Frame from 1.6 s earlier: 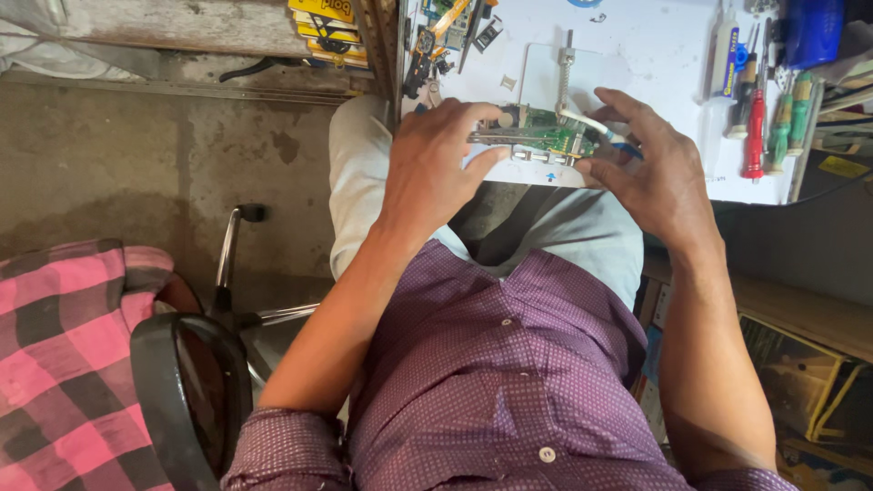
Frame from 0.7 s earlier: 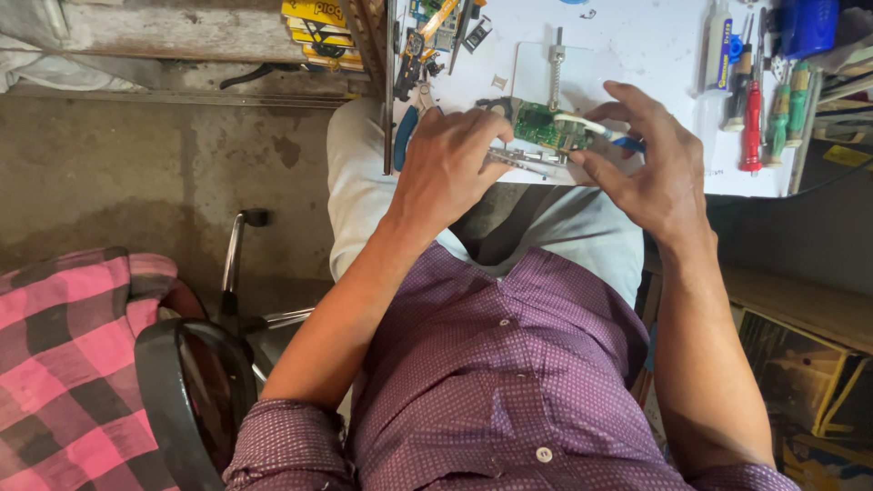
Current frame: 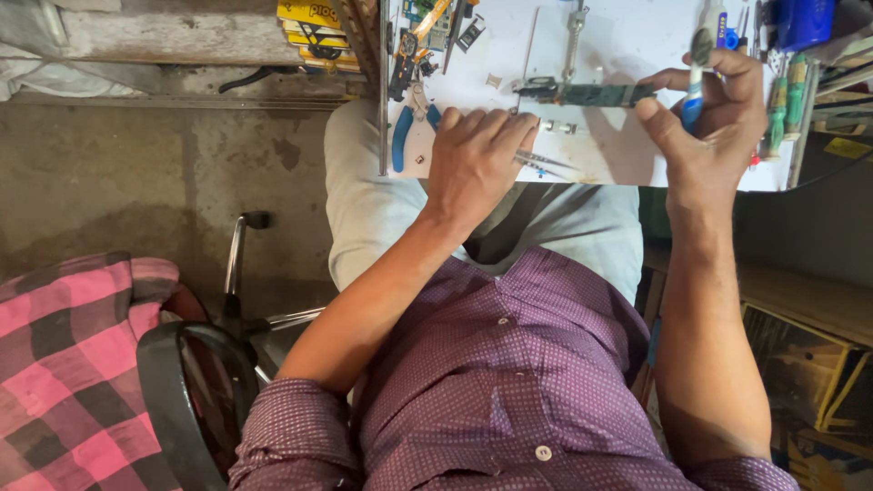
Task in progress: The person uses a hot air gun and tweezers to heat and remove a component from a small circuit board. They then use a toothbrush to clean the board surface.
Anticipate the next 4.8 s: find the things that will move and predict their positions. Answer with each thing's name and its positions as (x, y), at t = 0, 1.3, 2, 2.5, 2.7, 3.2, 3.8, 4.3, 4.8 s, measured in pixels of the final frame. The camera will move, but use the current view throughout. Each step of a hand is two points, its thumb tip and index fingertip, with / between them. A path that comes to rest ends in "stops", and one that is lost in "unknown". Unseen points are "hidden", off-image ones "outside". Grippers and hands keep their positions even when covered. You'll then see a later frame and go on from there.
green circuit board: (584, 94) (555, 148) stops
metal tweezers: (535, 161) (506, 138) (510, 178) stops
blue and white toothbrush: (694, 90) (637, 157) (630, 188) (600, 193) (591, 193) (605, 180) (600, 191) (592, 192) (605, 175)
left hand: (533, 131)/(530, 121) (495, 154)/(502, 128) (500, 198)/(497, 173) (509, 199)/(501, 193) stops
right hand: (640, 109)/(703, 66) (605, 175)/(639, 126) (627, 208)/(635, 176) (612, 213)/(610, 185) (609, 212)/(603, 187) (619, 207)/(610, 185) (620, 209)/(612, 191) (613, 206)/(605, 189) (616, 199)/(606, 180)

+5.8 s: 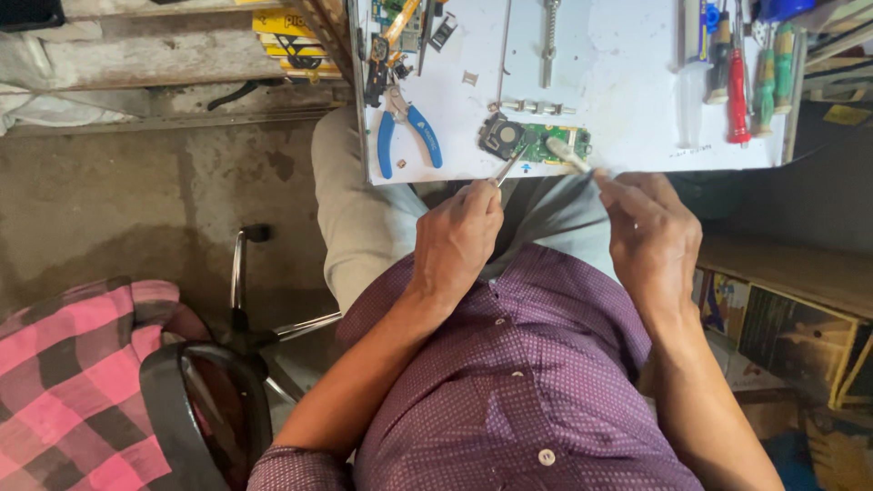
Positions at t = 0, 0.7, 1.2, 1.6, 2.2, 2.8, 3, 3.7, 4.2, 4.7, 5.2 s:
metal tweezers: (503, 172) (500, 174) (497, 175) (496, 174) (476, 178) (431, 129) (437, 82) (469, 13) (466, 30) stops
blue and white toothbrush: (593, 173) (582, 179) (581, 180) (571, 185) (671, 92) (650, 21) (651, 42) stops
flux syringe with blue label: (694, 38) (694, 38) (694, 38) (694, 38) (694, 38) (694, 38) (694, 38) (731, 11) (679, 141) (604, 221) (596, 216)
left hand: (498, 198)/(489, 196) (493, 200)/(487, 198) (492, 198)/(484, 195) (493, 199)/(482, 196) (473, 194)/(462, 179) (417, 159)/(410, 129) (429, 115)/(425, 79) (472, 31)/(459, 7) (498, 98)/(494, 86) (493, 159)/(491, 138) (498, 167)/(496, 143)
right hand: (604, 200)/(596, 178) (601, 208)/(588, 180) (597, 204)/(586, 179) (597, 204)/(589, 180) (659, 128)/(663, 109) (663, 39)/(653, 8) (687, 59)/(711, 18) (704, 40)/(726, 1) (687, 177)/(690, 152) (626, 261)/(623, 238) (615, 249)/(611, 230)

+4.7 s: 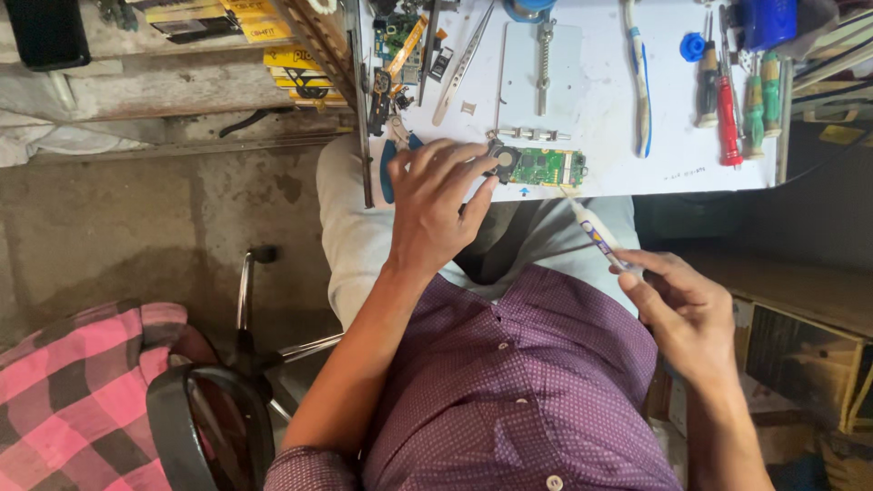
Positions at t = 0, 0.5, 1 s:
right hand: (626, 281)/(623, 258) (614, 268)/(610, 250) (608, 267)/(604, 247)

